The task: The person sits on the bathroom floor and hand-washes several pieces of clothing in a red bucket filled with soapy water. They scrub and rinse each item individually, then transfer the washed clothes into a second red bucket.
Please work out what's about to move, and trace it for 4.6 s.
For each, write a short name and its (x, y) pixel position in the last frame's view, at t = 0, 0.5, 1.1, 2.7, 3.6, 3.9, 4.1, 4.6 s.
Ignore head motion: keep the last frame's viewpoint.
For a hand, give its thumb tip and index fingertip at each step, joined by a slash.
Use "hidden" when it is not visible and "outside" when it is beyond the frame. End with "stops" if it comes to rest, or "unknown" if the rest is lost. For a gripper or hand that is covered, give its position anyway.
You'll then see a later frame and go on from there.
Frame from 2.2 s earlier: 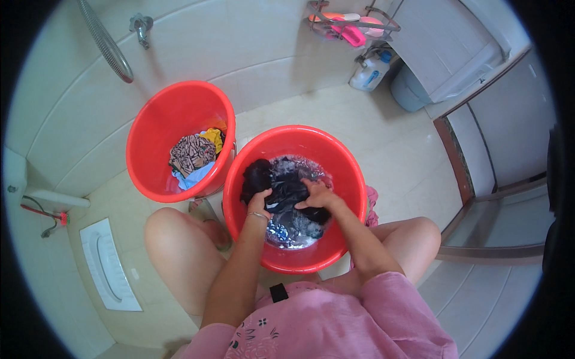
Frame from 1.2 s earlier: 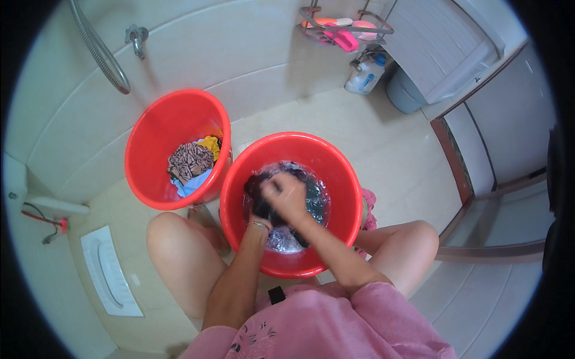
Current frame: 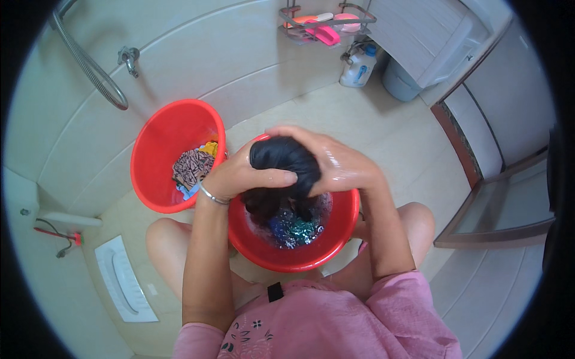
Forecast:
black garment: (280, 175) (278, 202) (268, 195) (259, 199) (276, 191) (277, 208) (279, 208) (280, 170)
left hand: (286, 180)/(296, 158) (283, 218)/(271, 199) (244, 181)/(264, 186) (240, 174)/(260, 178) (267, 204)/(246, 185) (281, 228)/(269, 205) (278, 217)/(265, 193) (285, 162)/(269, 144)
right hand: (304, 188)/(277, 144) (291, 219)/(288, 208) (244, 216)/(245, 186) (249, 209)/(248, 190) (289, 184)/(289, 173) (288, 215)/(284, 205) (286, 209)/(284, 195) (272, 184)/(271, 127)

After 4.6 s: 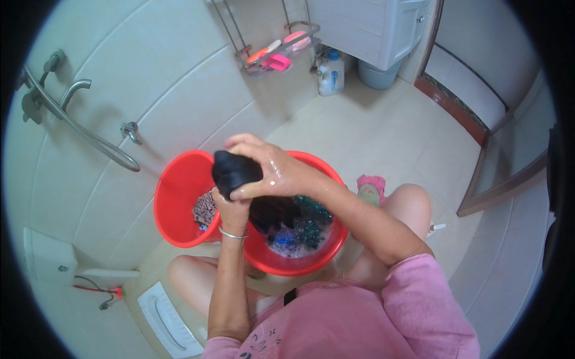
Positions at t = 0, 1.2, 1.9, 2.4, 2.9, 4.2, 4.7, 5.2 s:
black garment: (250, 187) (275, 182) (284, 206) (246, 167) (258, 192) (261, 186) (267, 189) (250, 176)
left hand: (256, 180)/(242, 170) (242, 194)/(274, 178) (285, 210)/(290, 201) (212, 159)/(246, 152) (200, 207)/(246, 191) (293, 200)/(281, 182) (291, 192)/(281, 183) (220, 160)/(247, 157)
right hand: (241, 197)/(230, 157) (268, 134)/(255, 143) (276, 198)/(276, 186) (278, 182)/(278, 151) (291, 148)/(294, 135) (234, 193)/(237, 202) (241, 187)/(238, 191) (286, 145)/(285, 130)

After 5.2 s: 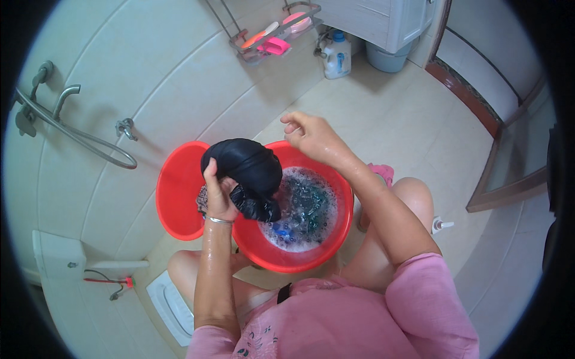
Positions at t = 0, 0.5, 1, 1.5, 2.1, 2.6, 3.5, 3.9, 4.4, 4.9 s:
black garment: (247, 169) (264, 191) (281, 191) (287, 192) (283, 181) (287, 175) (203, 193) stops
left hand: (211, 157)/(240, 151) (206, 160)/(247, 150) (239, 207)/(280, 202) (270, 238)/(260, 210) (253, 196)/(236, 178) (270, 198)/(250, 183) (165, 159)/(158, 158) (129, 136)/(124, 133) (129, 132)/(124, 130) (127, 127)/(128, 128)
right hand: (280, 138)/(280, 121) (253, 173)/(251, 133) (309, 137)/(296, 120) (312, 168)/(306, 153) (272, 211)/(271, 214) (272, 198)/(270, 207) (261, 214)/(260, 210) (269, 215)/(268, 207) (270, 224)/(270, 215) (267, 225)/(268, 217)

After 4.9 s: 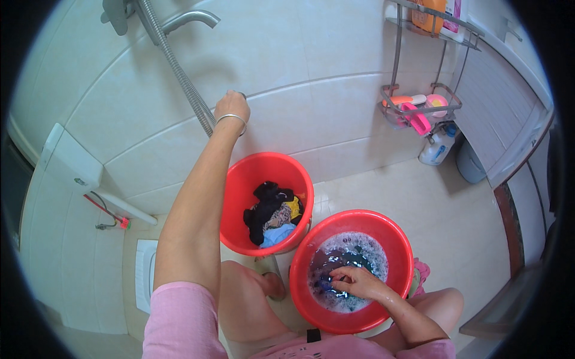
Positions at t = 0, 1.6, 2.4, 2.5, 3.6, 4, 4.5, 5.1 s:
green shorts: (358, 260) (358, 260) (359, 269) (358, 270) (345, 257) (349, 253) (349, 277) (350, 278)
left hand: (238, 102)/(235, 103) (246, 103)/(231, 92) (332, 254)/(332, 244) (331, 253)/(331, 245) (324, 247)/(327, 245) (319, 247)/(320, 244) (323, 254)/(322, 257) (340, 261)/(346, 262)
right hand: (333, 285)/(333, 275) (337, 282)/(340, 274) (349, 285)/(351, 282) (352, 278)/(355, 276) (370, 244)/(375, 243) (345, 281)/(348, 257) (341, 263)/(343, 258) (351, 252)/(358, 249)

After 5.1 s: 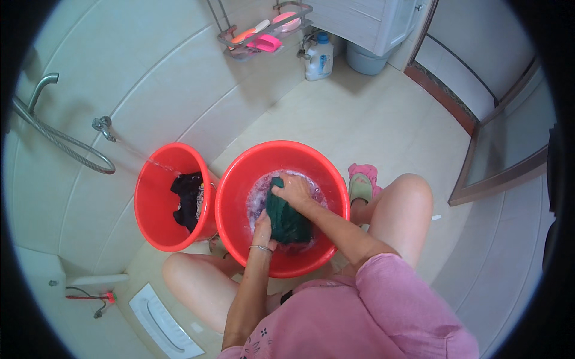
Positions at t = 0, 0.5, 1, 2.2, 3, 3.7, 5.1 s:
green shorts: (288, 215) (265, 230) (283, 203) (266, 217) (266, 211) (271, 221) (240, 205)
left hand: (267, 206)/(276, 203) (258, 208)/(263, 201) (265, 210)/(246, 194) (250, 214)/(244, 199) (221, 205)/(229, 195) (263, 209)/(247, 191) (175, 211)/(172, 199)
right hand: (269, 192)/(276, 185) (245, 225)/(251, 215) (285, 163)/(289, 169) (285, 198)/(288, 192) (290, 182)/(295, 184) (268, 199)/(264, 187) (296, 160)/(296, 159)

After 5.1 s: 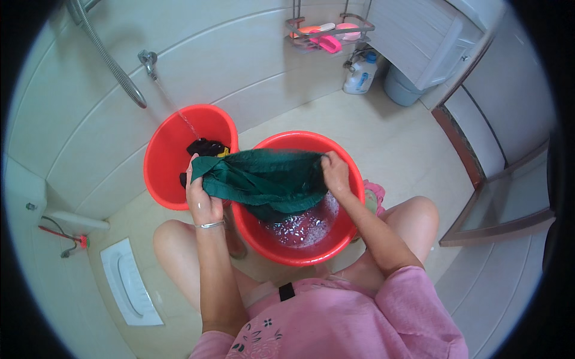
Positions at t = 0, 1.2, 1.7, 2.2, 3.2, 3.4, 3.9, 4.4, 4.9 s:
green shorts: (264, 180) (272, 195) (291, 186) (314, 163) (323, 179) (279, 176) (290, 180) (305, 166) (287, 190)
left hand: (199, 166)/(198, 153) (247, 170)/(249, 154) (258, 187)/(252, 166) (259, 199)/(263, 186) (258, 198)/(262, 189) (199, 174)/(207, 165) (238, 194)/(223, 169) (224, 181)/(221, 171) (239, 161)/(261, 157)
right hand: (325, 156)/(324, 155) (291, 211)/(296, 193) (329, 143)/(325, 141) (368, 113)/(364, 102) (367, 127)/(364, 120) (341, 150)/(343, 138) (341, 153)/(339, 148) (368, 127)/(362, 119) (300, 164)/(298, 155)

